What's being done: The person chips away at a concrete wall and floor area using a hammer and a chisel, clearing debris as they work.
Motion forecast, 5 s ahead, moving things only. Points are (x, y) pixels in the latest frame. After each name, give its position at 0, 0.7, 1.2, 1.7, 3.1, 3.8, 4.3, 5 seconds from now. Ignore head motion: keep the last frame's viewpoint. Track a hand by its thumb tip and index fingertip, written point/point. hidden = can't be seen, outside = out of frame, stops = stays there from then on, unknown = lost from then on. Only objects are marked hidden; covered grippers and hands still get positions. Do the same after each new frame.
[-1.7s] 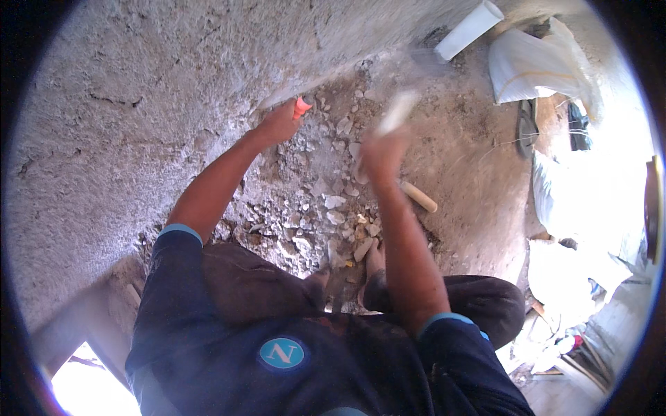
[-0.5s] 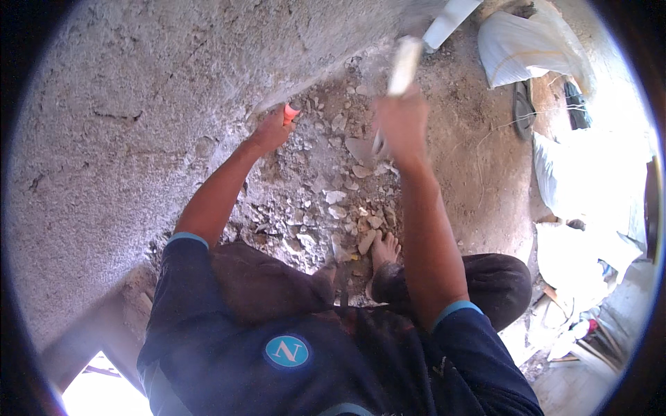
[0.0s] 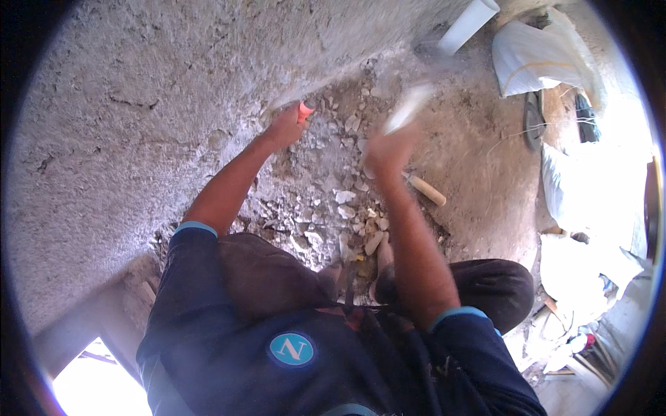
claw hammer with pale handle: (409, 108) (432, 65) (465, 66) (423, 97) (344, 147) (454, 67) (393, 108) (439, 64)
right hand: (381, 122)/(401, 119) (400, 97)/(406, 102) (410, 94)/(410, 94) (380, 121)/(388, 120) (351, 173)/(358, 171) (409, 91)/(413, 94) (379, 126)/(388, 125) (404, 102)/(409, 109)

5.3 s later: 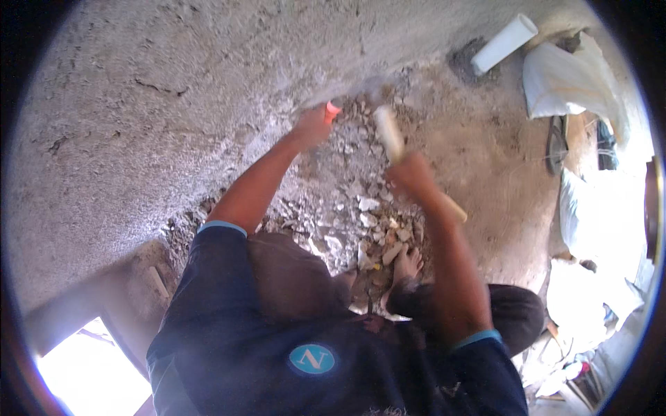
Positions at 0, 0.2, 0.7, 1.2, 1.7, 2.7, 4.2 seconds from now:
claw hammer with pale handle: (389, 133) (501, 83) (486, 100) (389, 123) (372, 140) (390, 126) (405, 116)
chisel with orange grip: (329, 112) (329, 112) (331, 111) (333, 111) (329, 112) (330, 109) (307, 145)
left hand: (325, 120)/(332, 107) (327, 120)/(332, 108) (329, 120)/(334, 108) (330, 119)/(336, 107) (332, 123)/(339, 112) (326, 121)/(329, 109) (220, 216)/(224, 186)
right hand: (392, 167)/(398, 165) (450, 107)/(449, 110) (440, 111)/(445, 116) (384, 153)/(396, 149) (378, 174)/(386, 166) (393, 165)/(398, 156) (421, 136)/(421, 128)

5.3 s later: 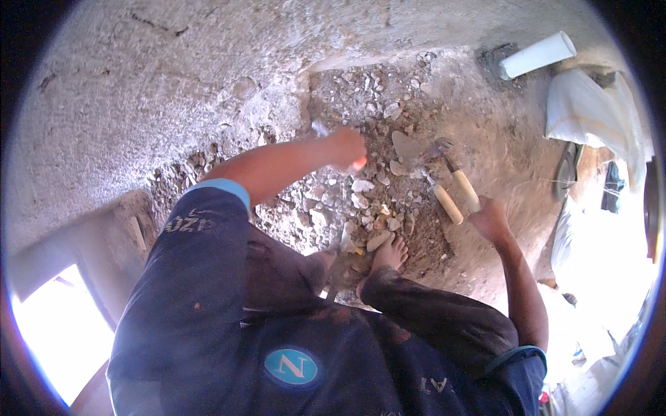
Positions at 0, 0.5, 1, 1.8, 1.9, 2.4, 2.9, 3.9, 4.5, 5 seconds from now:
claw hammer with pale handle: (465, 188) (376, 108) (352, 132) (381, 101) (356, 126) (370, 116) (374, 108) (341, 114) (369, 113) (382, 112)
chisel with orange grip: (346, 154) (325, 240) (338, 239) (338, 258) (339, 257) (333, 259) (323, 254) (327, 232) (336, 231) (322, 241)
left hand: (344, 158)/(357, 161) (304, 250)/(314, 243) (310, 245)/(318, 246) (307, 256)/(319, 255) (307, 253)/(318, 253) (301, 255)/(314, 255) (294, 252)/(309, 252) (298, 240)/(312, 241) (302, 231)/(322, 234) (296, 241)/(309, 239)
right hand: (474, 215)/(475, 204) (362, 137)/(364, 142) (353, 161)/(361, 162) (369, 135)/(373, 145) (353, 160)/(360, 164) (373, 141)/(384, 133) (352, 125)/(361, 119) (335, 136)/(341, 134) (373, 143)/(379, 144) (353, 123)/(367, 119)

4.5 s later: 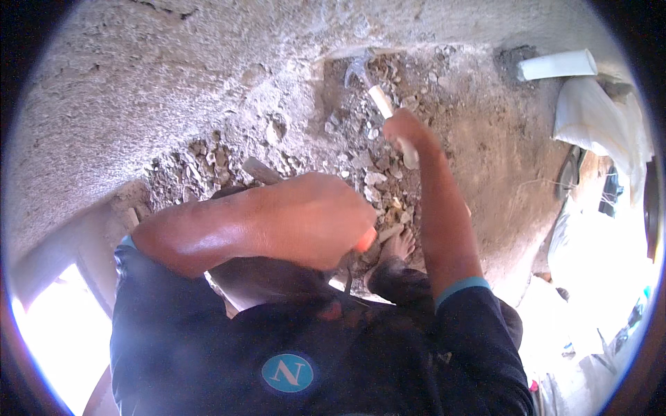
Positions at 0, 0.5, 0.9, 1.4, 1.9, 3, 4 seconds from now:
claw hammer with pale handle: (382, 103) (396, 104) (443, 86) (364, 116) (354, 142) (496, 166) (496, 163)
chisel with orange grip: (363, 238) (351, 250) (356, 265) (356, 252) (347, 250) hidden (311, 179)
left hand: (329, 238)/(348, 239) (324, 250)/(336, 246) (326, 261)/(339, 258) (323, 251)/(338, 247) (317, 253)/(330, 251) (333, 264)/(317, 257) (314, 206)/(313, 188)
right hand: (385, 134)/(391, 136) (366, 114)/(381, 110) (395, 102)/(399, 104) (348, 148)/(351, 152) (359, 169)/(364, 168) (499, 187)/(503, 180) (487, 173)/(495, 182)

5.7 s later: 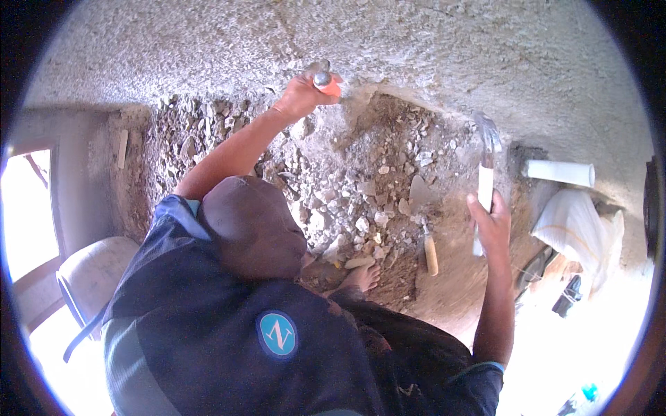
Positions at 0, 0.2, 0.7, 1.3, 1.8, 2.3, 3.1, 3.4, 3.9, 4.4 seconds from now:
claw hammer with pale handle: (485, 187) (448, 159) (420, 130) (409, 123) (420, 97) (455, 62) (422, 119) (397, 138) (406, 140) (444, 112)
chisel with orange grip: (328, 87) (321, 81) (337, 88) (344, 93) (346, 95) (341, 93) (346, 94) (351, 95) (344, 106) (339, 97)
left hand: (337, 98)/(339, 79) (334, 93)/(332, 79) (347, 97)/(342, 86) (355, 103)/(348, 91) (354, 105)/(346, 92) (350, 106)/(344, 94) (355, 103)/(348, 93) (358, 102)/(351, 92) (356, 102)/(348, 94) (349, 101)/(341, 92)
right hand: (470, 198)/(475, 196) (442, 172)/(445, 174) (412, 146)/(414, 158) (405, 143)/(415, 151) (410, 122)/(425, 130) (412, 105)/(429, 116) (426, 147)/(433, 135) (413, 150)/(422, 138) (420, 157)/(429, 144) (441, 147)/(449, 135)

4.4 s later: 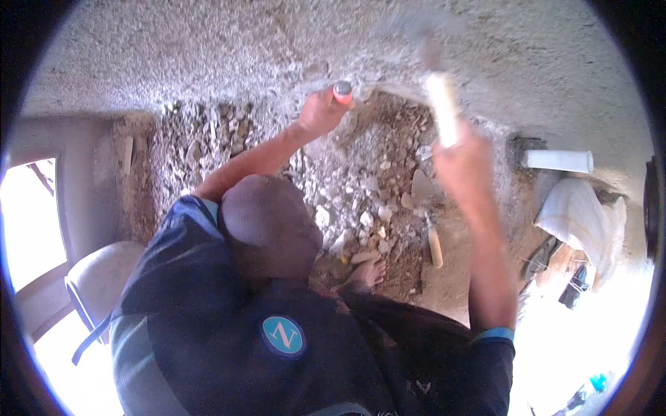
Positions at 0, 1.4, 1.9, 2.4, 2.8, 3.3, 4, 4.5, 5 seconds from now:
claw hammer with pale handle: (442, 107) (508, 81) (434, 124) (394, 132) (390, 124) (406, 115) (417, 112) (393, 125) (424, 120)
left hand: (352, 100)/(344, 91) (350, 103)/(340, 95) (356, 104)/(348, 95) (351, 99)/(342, 90) (355, 100)/(347, 90) (351, 99)/(340, 91) (354, 103)/(345, 95) (352, 103)/(344, 94) (327, 126)/(325, 100)
right hand: (441, 141)/(448, 129) (440, 113)/(447, 99) (417, 132)/(424, 122) (414, 157)/(421, 140) (413, 144)/(418, 132) (425, 146)/(427, 131) (416, 127)/(428, 119) (412, 154)/(416, 144) (417, 155)/(426, 145)

